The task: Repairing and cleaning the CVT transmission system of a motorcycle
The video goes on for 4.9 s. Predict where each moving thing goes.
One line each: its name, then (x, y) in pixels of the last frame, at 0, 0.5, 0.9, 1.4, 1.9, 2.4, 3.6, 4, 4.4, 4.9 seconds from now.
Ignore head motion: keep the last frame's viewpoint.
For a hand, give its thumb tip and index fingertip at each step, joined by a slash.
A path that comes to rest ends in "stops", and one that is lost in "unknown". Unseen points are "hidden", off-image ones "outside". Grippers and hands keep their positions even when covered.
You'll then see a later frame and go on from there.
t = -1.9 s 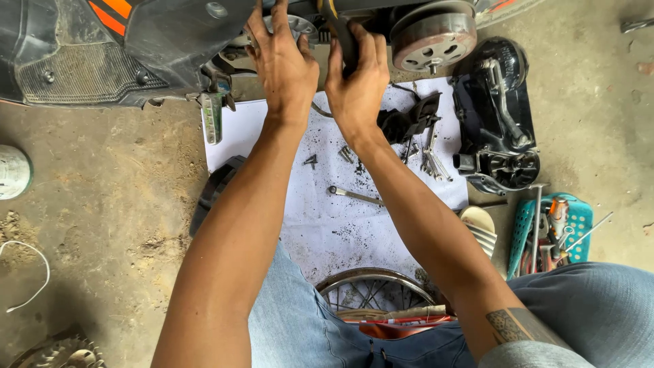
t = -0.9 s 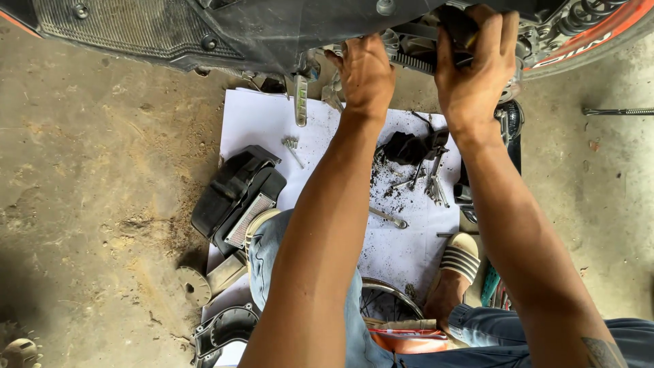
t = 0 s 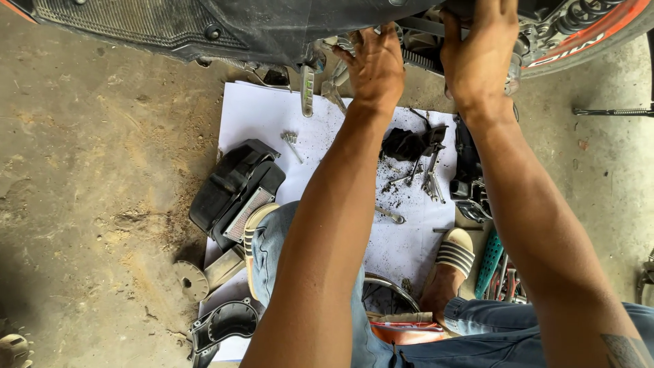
scraper with black and yellow handle: (460, 10) (464, 8) (458, 13) (457, 8) (450, 11) (473, 20) (441, 44) (449, 40) (448, 43) (432, 39)
left hand: (393, 49)/(389, 22) (397, 54)/(397, 18) (398, 29)/(392, 8) (384, 49)/(390, 5) (395, 42)/(390, 9) (399, 37)/(388, 10) (401, 28)/(388, 9) (403, 67)/(412, 10) (401, 56)/outside (399, 40)/(391, 8)
right hand: (454, 21)/outside (451, 24)/outside (451, 31)/outside (452, 19)/(452, 0) (446, 22)/(447, 4) (451, 23)/outside (442, 63)/(447, 64) (454, 55)/(458, 56) (447, 51)/(453, 48) (427, 47)/(435, 42)

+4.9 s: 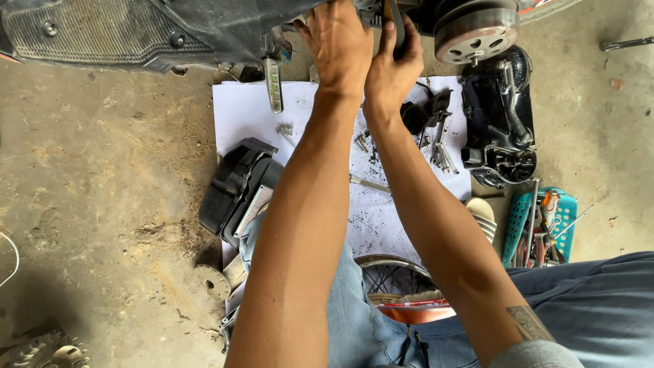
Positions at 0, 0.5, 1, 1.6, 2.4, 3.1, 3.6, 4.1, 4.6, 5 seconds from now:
scraper with black and yellow handle: (393, 16) (392, 16) (398, 18) (402, 13) outside outside outside outside outside outside
left hand: (360, 23)/outside (360, 30)/outside (358, 28)/outside (355, 29)/outside (347, 25)/outside (341, 20)/outside (334, 33)/outside (358, 64)/outside (349, 58)/(344, 1) (349, 58)/(344, 1)
right hand: (389, 25)/(398, 18) (393, 35)/(398, 32) (398, 33)/(404, 34) (404, 31)/(414, 30) outside outside outside outside outside outside

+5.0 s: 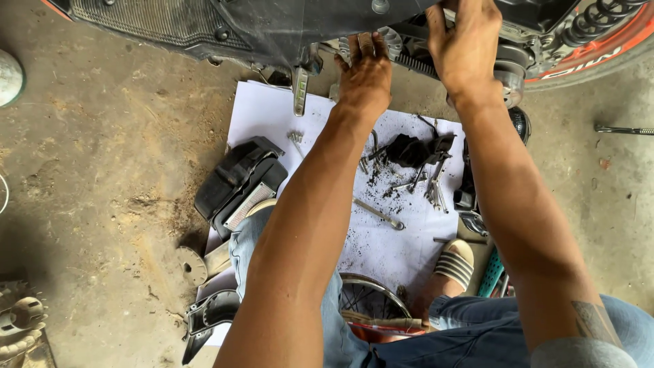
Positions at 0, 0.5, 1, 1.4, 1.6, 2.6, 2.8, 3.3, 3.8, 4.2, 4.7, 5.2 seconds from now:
scraper with black and yellow handle: (450, 6) (449, 10) (458, 3) (445, 15) (451, 12) (464, 60) (413, 86) (410, 79) (413, 70) (398, 74) (392, 71) (395, 68)
left hand: (369, 84)/(376, 32) (370, 84)/(379, 34) (371, 88)/(380, 34) (373, 85)/(380, 34) (372, 86)/(379, 32) (388, 47)/(379, 31) (400, 30)/(403, 11) (379, 37)/(384, 12) (387, 36)/(391, 18) (379, 38)/(381, 17) (383, 38)/(383, 18) (379, 41)/(379, 23)
right hand: (432, 9)/outside (432, 12)/outside (437, 10)/outside (428, 23)/(463, 0) (432, 16)/outside (473, 75)/(490, 81) (419, 114)/(419, 100) (405, 101)/(417, 83) (405, 91)/(421, 74) (394, 91)/(404, 79) (388, 83)/(398, 75) (393, 84)/(405, 72)

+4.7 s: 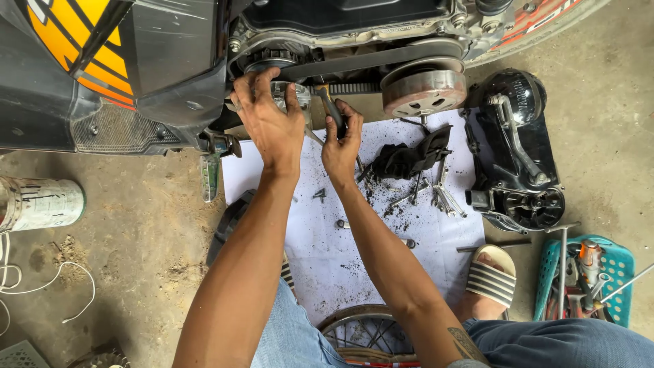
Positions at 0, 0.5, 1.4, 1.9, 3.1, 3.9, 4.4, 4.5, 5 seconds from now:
scraper with black and yellow handle: (329, 103) (331, 99) (329, 94) (346, 120) (304, 50) (308, 50) (293, 60) (286, 62) (279, 54)
left hand: (290, 90)/(278, 74) (291, 91)/(280, 77) (283, 89)/(247, 70) (270, 85)/(230, 109) (286, 88)/(238, 91) (280, 87)/(254, 86) (281, 86)/(253, 86) (278, 88)/(243, 89) (272, 92)/(250, 92)
right hand: (329, 118)/(339, 104) (335, 116)/(343, 98) (330, 105)/(335, 87) (348, 145)/(359, 131) (324, 64)/(329, 45) (326, 68)/(327, 56) (308, 73)/(310, 65) (303, 79)/(302, 66) (298, 67)/(287, 47)

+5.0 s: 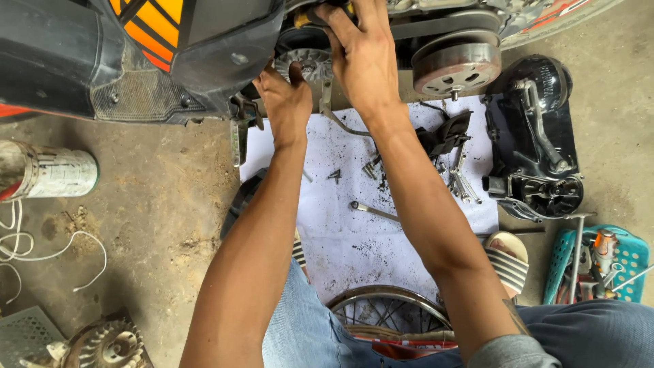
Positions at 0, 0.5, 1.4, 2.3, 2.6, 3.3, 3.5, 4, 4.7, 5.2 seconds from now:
scraper with black and yellow handle: (312, 17) (305, 15) (299, 85) (279, 77) (310, 59) (312, 34) (312, 32) (311, 41) stops
left hand: (296, 65)/(274, 64) (301, 86)/(286, 78) (267, 82)/(262, 81) (251, 87)/(251, 94) (258, 88)/(258, 89) (277, 85)/(270, 80) (281, 85)/(268, 82) (283, 84)/(270, 80) (284, 83)/(269, 80) (286, 87)/(270, 86)
right hand: (330, 33)/(321, 9) (320, 29)/(303, 12) (288, 93)/(310, 91) (270, 83)/(288, 83) (293, 62)/(311, 47) (315, 27)/(333, 22) (307, 31)/(329, 14) (316, 42)/(333, 35) (310, 44)/(330, 33) (302, 44)/(320, 35)

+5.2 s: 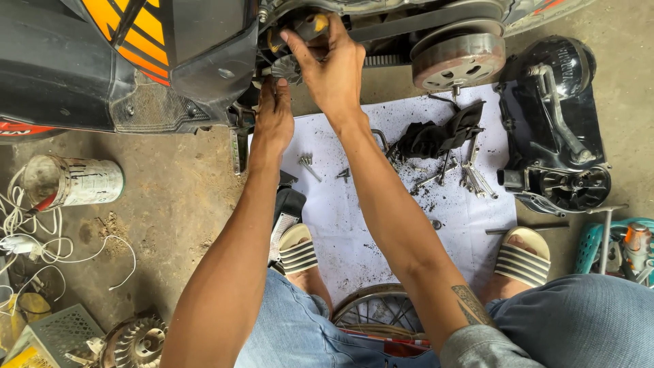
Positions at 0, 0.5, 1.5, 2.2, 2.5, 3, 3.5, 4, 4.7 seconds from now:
scraper with black and yellow handle: (294, 32) (290, 41) (278, 42) (272, 49) (272, 56) (284, 41) (299, 40) (291, 44) (300, 42)
left hand: (280, 80)/(269, 81) (279, 80)/(266, 76) (287, 91)/(269, 79) (291, 113)/(272, 95) (289, 107)/(282, 106) (282, 99)/(265, 80) (282, 110)/(262, 80) (285, 101)/(265, 82) (279, 100)/(263, 78)
right hand: (287, 36)/(304, 25) (277, 57)/(296, 28) (270, 62)/(279, 42) (257, 61)/(253, 29) (259, 61)/(256, 31) (287, 42)/(307, 23) (289, 48)/(311, 20) (285, 54)/(304, 29) (298, 45)/(324, 25)

